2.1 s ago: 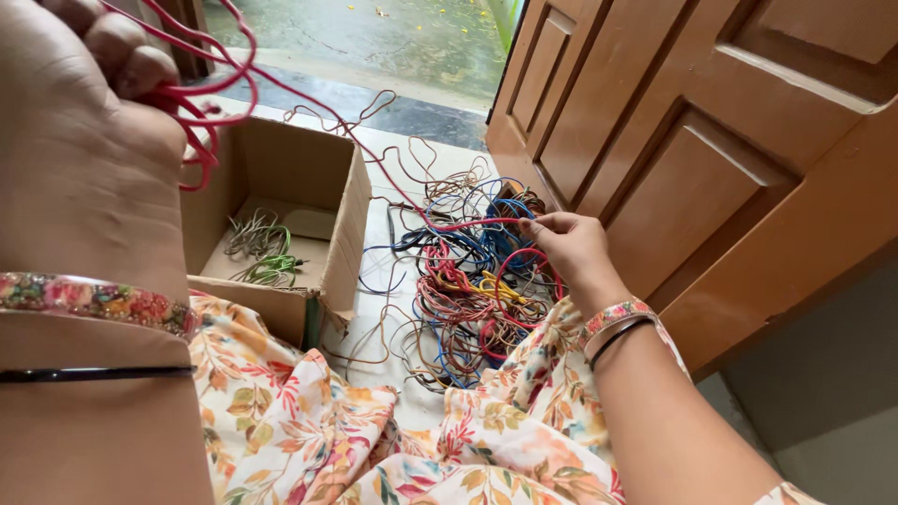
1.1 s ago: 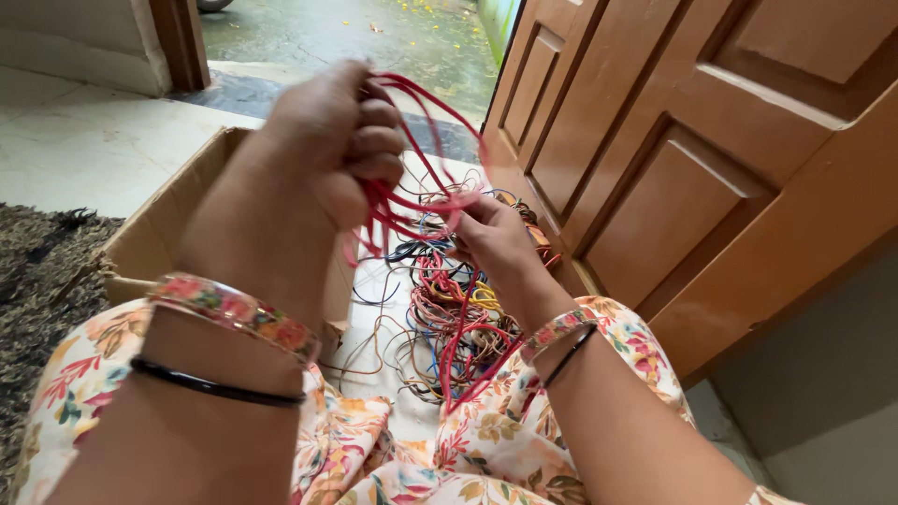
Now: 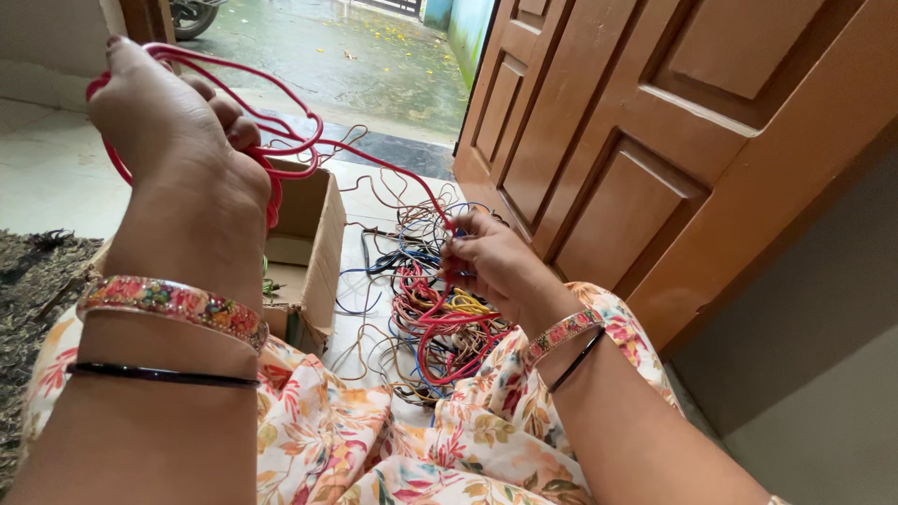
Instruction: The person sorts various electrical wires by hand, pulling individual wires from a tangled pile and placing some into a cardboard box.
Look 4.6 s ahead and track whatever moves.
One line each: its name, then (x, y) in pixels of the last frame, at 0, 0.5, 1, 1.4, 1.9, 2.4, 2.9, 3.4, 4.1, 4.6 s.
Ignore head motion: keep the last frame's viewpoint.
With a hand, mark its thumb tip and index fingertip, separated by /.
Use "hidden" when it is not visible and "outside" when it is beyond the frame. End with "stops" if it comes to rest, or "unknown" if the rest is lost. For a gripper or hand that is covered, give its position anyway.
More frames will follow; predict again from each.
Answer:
long red wire: (269, 157) (288, 205) (394, 251) (435, 238) (415, 256) (416, 275) (323, 217) (274, 211) (403, 264) (427, 276)
left hand: (105, 46)/(166, 77) (223, 99)/(253, 122) (405, 205)/(407, 226) (434, 185)/(429, 233) (434, 194)/(429, 239) (433, 223)/(431, 240) (282, 132)/(264, 152) (179, 184)/(194, 190) (411, 215)/(421, 233) (427, 201)/(432, 232)
right hand: (452, 241)/(445, 232) (469, 279)/(419, 268) (415, 237)/(403, 230) (447, 193)/(450, 183) (437, 204)/(436, 202) (450, 208)/(445, 201) (469, 236)/(467, 237) (466, 236)/(463, 230) (419, 212)/(413, 203) (449, 211)/(449, 213)

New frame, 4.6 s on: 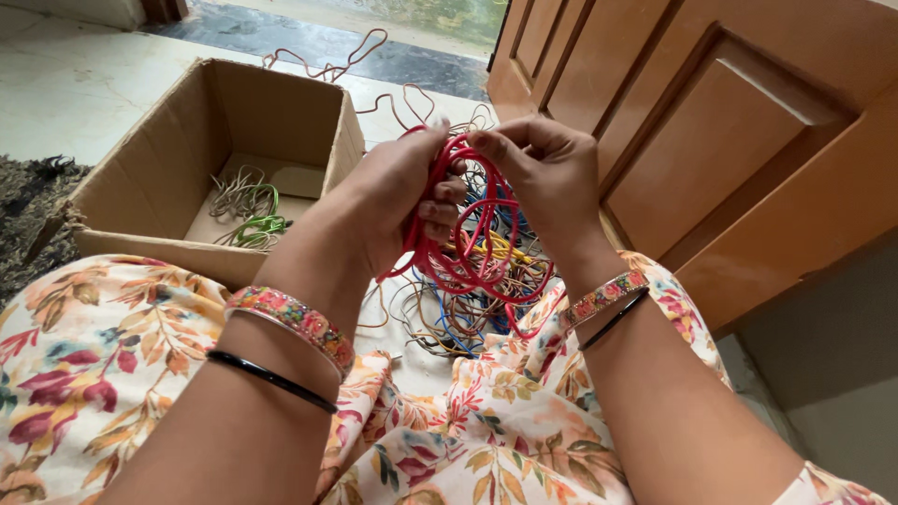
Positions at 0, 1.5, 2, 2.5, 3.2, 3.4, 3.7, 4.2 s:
long red wire: (452, 224) (339, 170) (247, 151) (223, 134) (424, 214) (449, 219) (466, 231) (346, 163)
left hand: (454, 125)/(459, 167) (300, 58)/(300, 82) (132, 58)/(143, 81) (57, 68)/(97, 84) (445, 162)/(445, 181) (456, 150)/(468, 171) (425, 111)/(466, 162) (264, 66)/(272, 104)
right hand: (483, 138)/(482, 140) (513, 155)/(508, 152) (537, 180)/(529, 183) (517, 189)/(504, 186) (486, 147)/(469, 132) (511, 137)/(500, 131) (521, 143)/(518, 151) (492, 182)/(484, 158)

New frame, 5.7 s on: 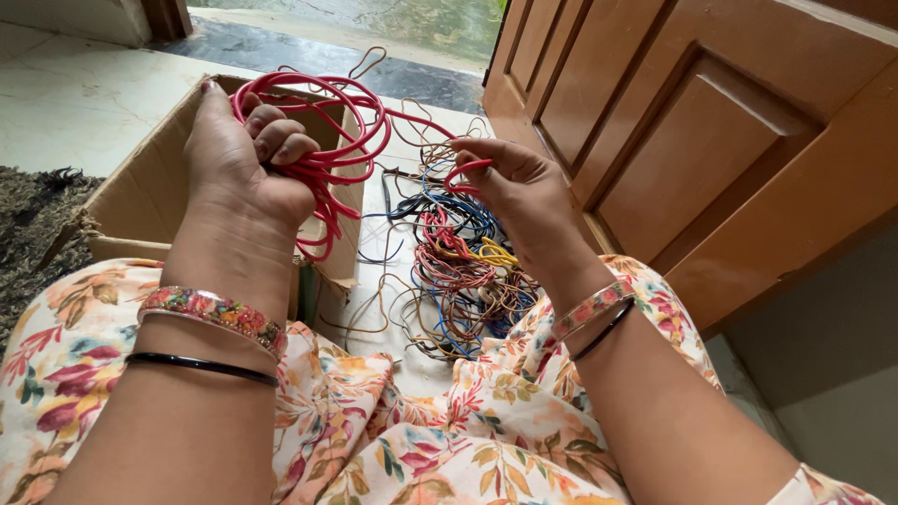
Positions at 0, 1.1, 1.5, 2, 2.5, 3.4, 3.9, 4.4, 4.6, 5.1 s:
long red wire: (320, 161) (310, 162) (351, 176) (387, 237) (406, 245) (448, 247) (469, 277) (412, 240) (400, 236) (409, 231)
left hand: (200, 84)/(243, 108) (202, 108)/(237, 127) (265, 143)/(283, 154) (379, 174)/(393, 192) (426, 186)/(455, 190) (471, 211)/(453, 239) (528, 301)/(501, 320) (481, 214)/(455, 250) (468, 197)/(443, 244) (466, 189)/(450, 227)
right hand: (468, 167)/(458, 147) (507, 150)/(489, 171) (571, 142)/(560, 174) (472, 160)/(437, 171) (458, 157)/(431, 126) (490, 180)/(482, 182) (473, 196)/(458, 182) (486, 197)/(475, 203) (481, 205)/(468, 201) (479, 198)/(473, 198)

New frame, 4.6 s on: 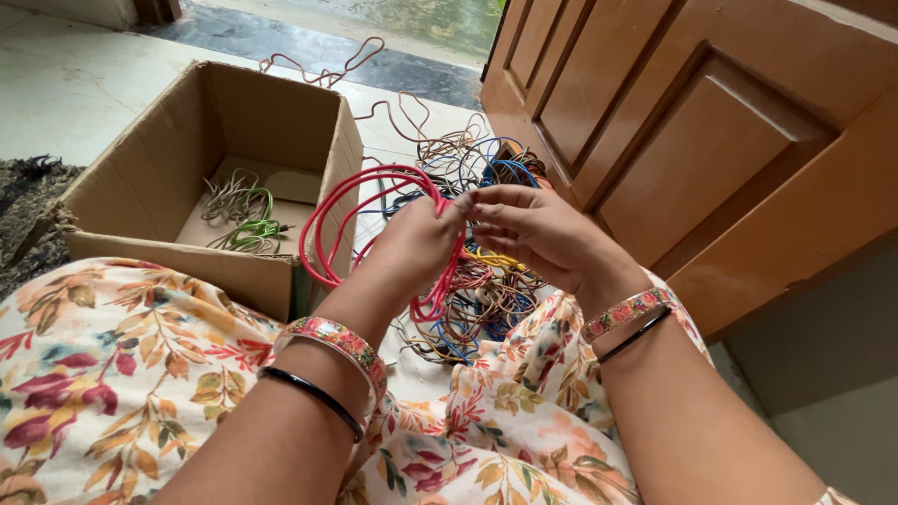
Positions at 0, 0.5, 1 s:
long red wire: (400, 236) (409, 231) (405, 218)
left hand: (472, 197)/(444, 245) (470, 189)/(451, 227) (481, 196)/(455, 222)

